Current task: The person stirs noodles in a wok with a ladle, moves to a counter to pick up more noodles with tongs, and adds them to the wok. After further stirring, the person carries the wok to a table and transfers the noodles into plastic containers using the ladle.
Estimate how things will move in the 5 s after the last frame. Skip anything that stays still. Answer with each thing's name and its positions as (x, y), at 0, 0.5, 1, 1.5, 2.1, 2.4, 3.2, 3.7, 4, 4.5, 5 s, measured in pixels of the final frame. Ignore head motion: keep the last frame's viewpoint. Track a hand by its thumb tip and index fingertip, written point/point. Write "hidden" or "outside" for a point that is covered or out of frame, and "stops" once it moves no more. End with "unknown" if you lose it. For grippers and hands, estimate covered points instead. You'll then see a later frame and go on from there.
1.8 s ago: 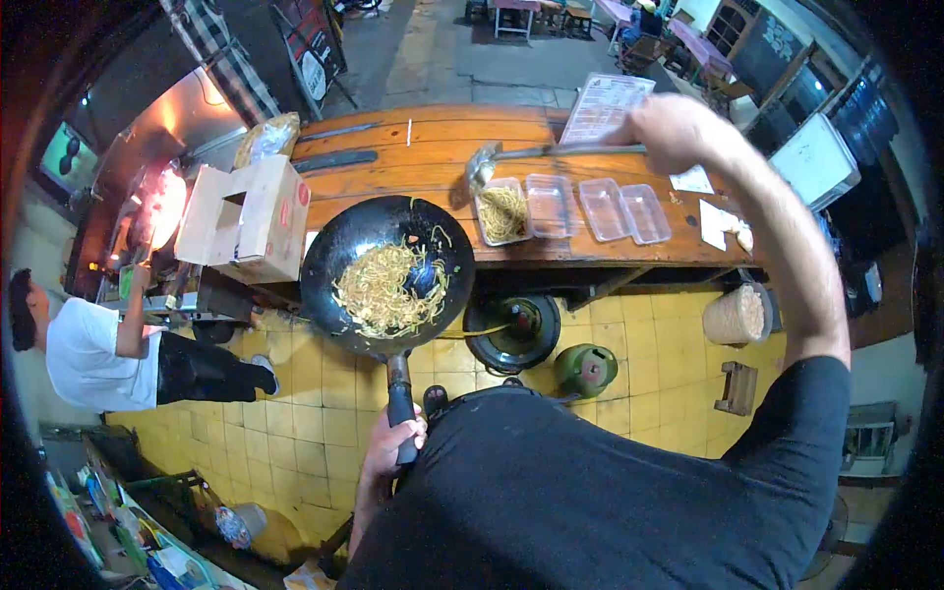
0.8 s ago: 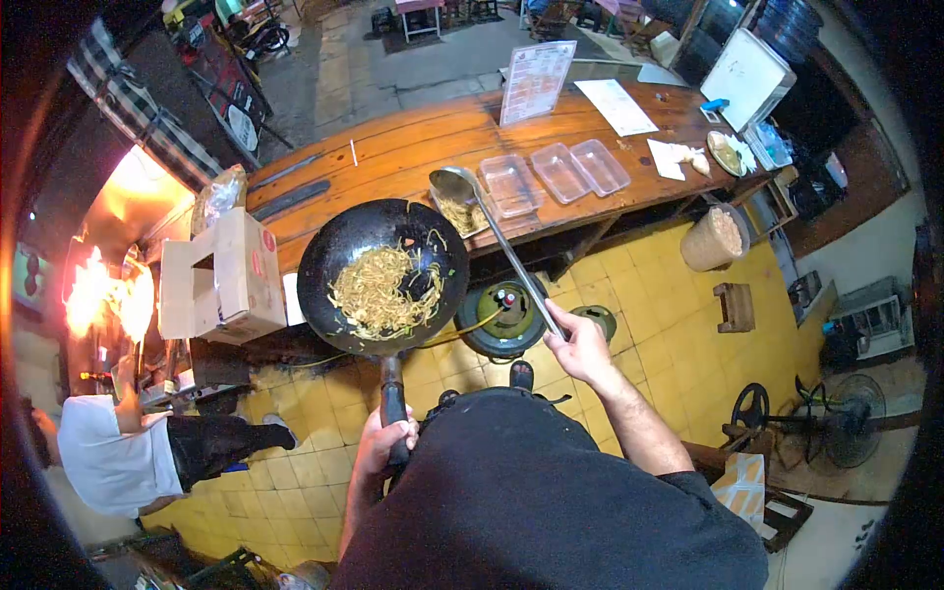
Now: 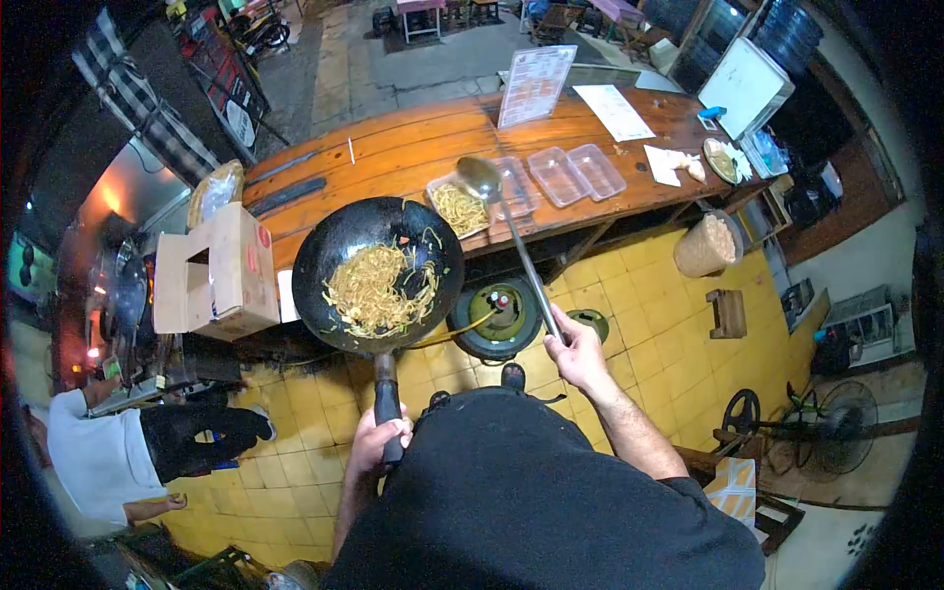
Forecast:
black wok: (378, 274) (382, 275) (371, 278) (365, 278) (371, 271) (368, 270) (344, 278) (375, 263) (404, 268) (402, 226) (454, 154)
long metal ladle: (518, 239) (529, 235) (508, 246) (442, 268) (435, 277) (459, 281) (424, 295) (465, 286) (496, 300) (490, 259) (536, 203)
fried noodles: (376, 289) (381, 289) (373, 293) (363, 293) (369, 288) (376, 296) (351, 301) (383, 293) (409, 295) (403, 263) (438, 195)
left hand: (399, 420)/(400, 404) (404, 419)/(405, 404) (406, 420)/(406, 407) (412, 430)/(407, 414) (412, 426)/(409, 409) (408, 425)/(405, 409) (390, 432)/(384, 416) (442, 415)/(434, 396) (478, 412)/(466, 394) (491, 378)/(475, 368) (510, 299)/(495, 291)
right hand: (549, 334)/(554, 300) (552, 331)/(555, 295) (542, 349)/(546, 314) (534, 348)/(519, 316) (523, 358)/(505, 321) (566, 352)/(542, 317) (521, 369)/(498, 335) (594, 344)/(565, 315) (611, 340)/(583, 315) (599, 304)/(573, 279) (626, 257)/(603, 228)

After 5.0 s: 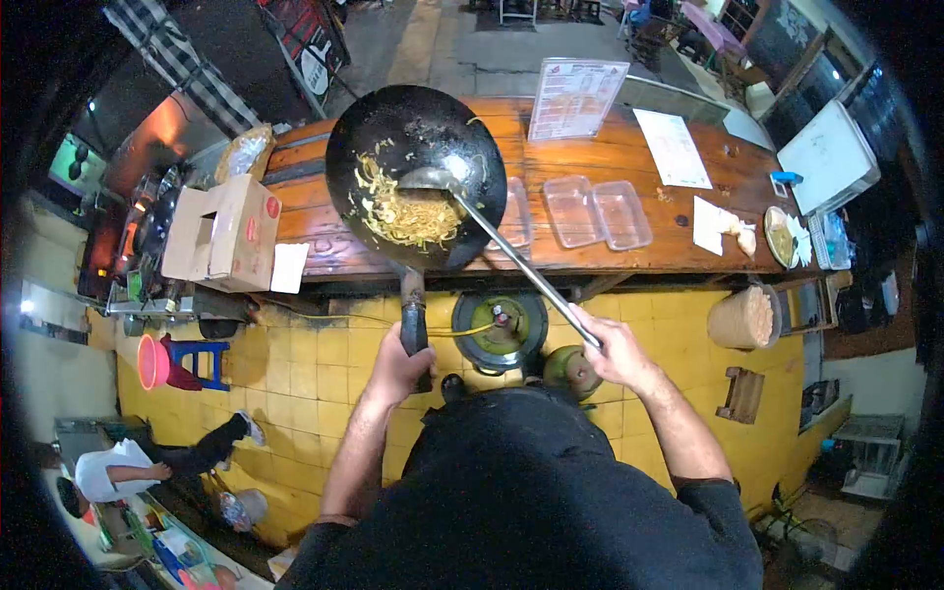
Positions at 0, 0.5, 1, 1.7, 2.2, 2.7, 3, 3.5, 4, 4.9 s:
black wok: (416, 178) (447, 173) (454, 165) (456, 156) (450, 156) (433, 154) (416, 157) (367, 166) (397, 175) (396, 163)
long metal ladle: (504, 248) (552, 228) (584, 220) (577, 209) (586, 221) (607, 223) (587, 187) (511, 231) (466, 239) (494, 213)
fried noodles: (406, 215) (431, 212) (458, 209) (484, 216) (492, 218) (510, 217) stops
left hand: (434, 347)/(423, 334) (487, 333)/(474, 321) (497, 325)/(479, 316) (494, 328)/(478, 320) (489, 325)/(472, 314) (479, 323)/(463, 315) (458, 321)/(442, 312) (434, 334)/(418, 327) (455, 340)/(438, 331) (449, 334)/(435, 327)
right hand: (593, 337)/(575, 297) (638, 302)/(619, 269) (679, 282)/(659, 256) (668, 279)/(649, 250) (680, 283)/(660, 257) (691, 289)/(675, 261) (664, 284)/(654, 249) (618, 290)/(593, 264) (562, 314)/(543, 281) (593, 286)/(573, 259)

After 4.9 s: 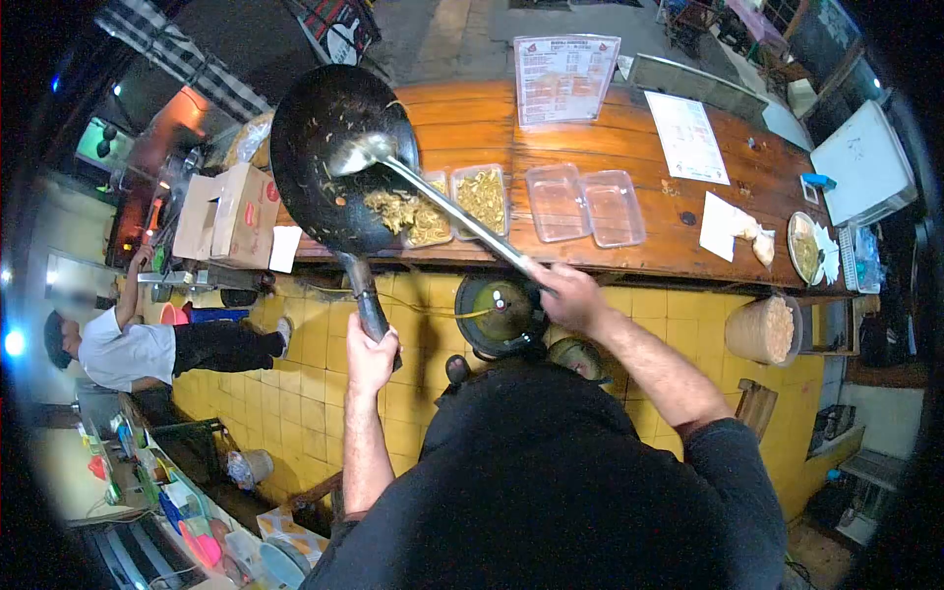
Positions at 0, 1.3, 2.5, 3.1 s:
black wok: (345, 159) (400, 141) (415, 151) (409, 151)
long metal ladle: (445, 205) (511, 223) (543, 225) (504, 194)
left hand: (392, 325)/(380, 318) (436, 331)/(421, 316) (446, 341)/(431, 323) (449, 338)/(433, 323)
right hand: (555, 287)/(529, 257) (603, 316)/(586, 285) (632, 321)/(618, 292) (583, 304)/(573, 267)

